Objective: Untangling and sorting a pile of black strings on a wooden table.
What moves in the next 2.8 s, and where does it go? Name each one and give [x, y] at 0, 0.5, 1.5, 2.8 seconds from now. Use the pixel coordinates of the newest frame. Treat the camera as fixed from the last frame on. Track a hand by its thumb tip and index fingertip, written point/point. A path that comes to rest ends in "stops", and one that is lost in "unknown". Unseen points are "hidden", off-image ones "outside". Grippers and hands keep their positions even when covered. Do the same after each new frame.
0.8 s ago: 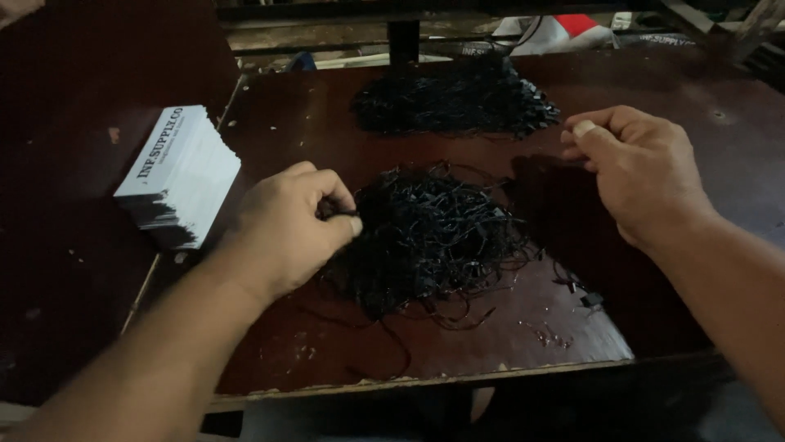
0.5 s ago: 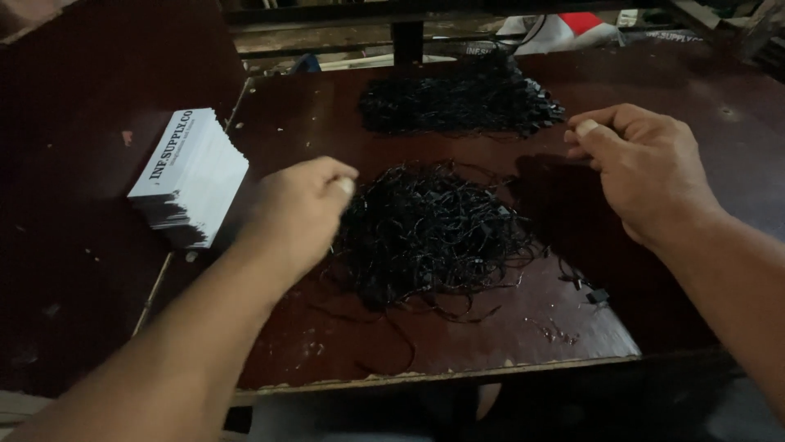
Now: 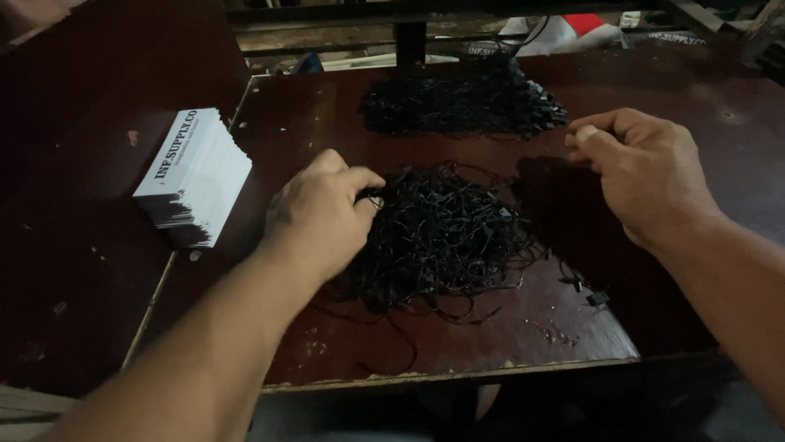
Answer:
single black string: [373, 194] [381, 189] [380, 175] [411, 178]
left hand: [373, 202]/[380, 187] [381, 197]/[387, 184] [364, 178]/[377, 191] [386, 179]/[412, 172]
right hand: [581, 130]/[569, 137] [580, 132]/[568, 137] [580, 128]/[569, 131] [501, 147]/[490, 138]

